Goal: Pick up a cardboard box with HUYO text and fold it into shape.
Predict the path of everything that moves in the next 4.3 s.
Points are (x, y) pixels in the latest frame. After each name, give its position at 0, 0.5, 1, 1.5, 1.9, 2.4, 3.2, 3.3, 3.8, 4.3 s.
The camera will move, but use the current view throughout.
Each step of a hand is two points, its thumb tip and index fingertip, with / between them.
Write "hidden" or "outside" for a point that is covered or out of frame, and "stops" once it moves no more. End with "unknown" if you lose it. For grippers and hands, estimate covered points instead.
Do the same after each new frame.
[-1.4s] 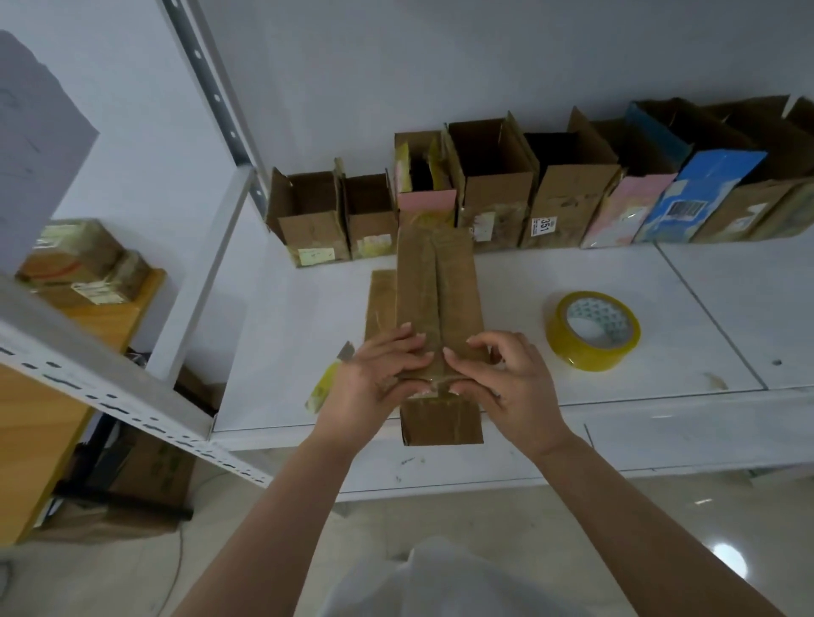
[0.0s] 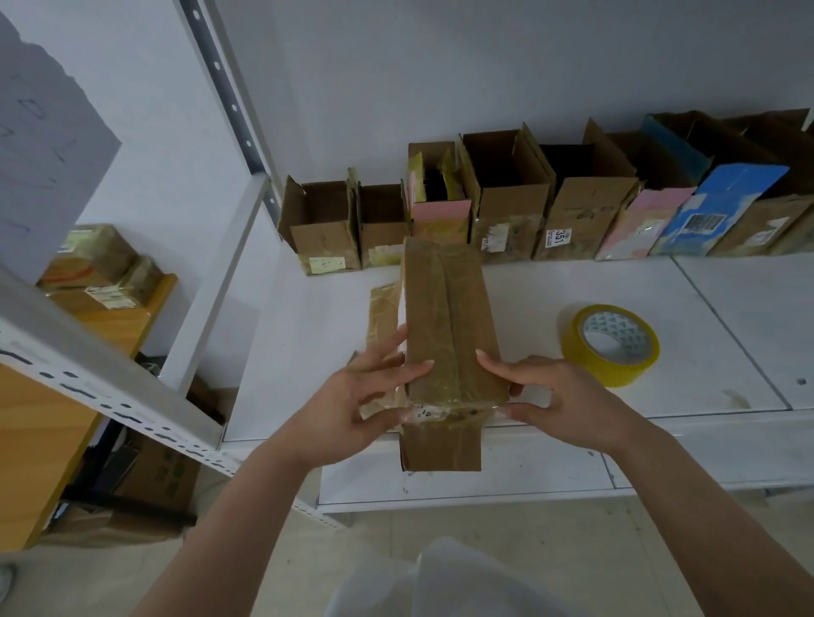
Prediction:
brown cardboard box with white label: (444, 349) (443, 341) (444, 343) (443, 341) (446, 337) (448, 324) outside outside outside outside
left hand: (406, 408)/(428, 362) (412, 394)/(418, 360) (414, 390)/(420, 352) (432, 390)/(431, 362) (449, 357)/(433, 350) (497, 338)/(450, 277) (800, 314)/(787, 281) outside outside outside
right hand: (493, 411)/(478, 349) (473, 394)/(468, 339) (469, 393)/(467, 348) (460, 382)/(458, 351) (493, 363)/(494, 315) (546, 368)/(531, 350) outside outside outside outside

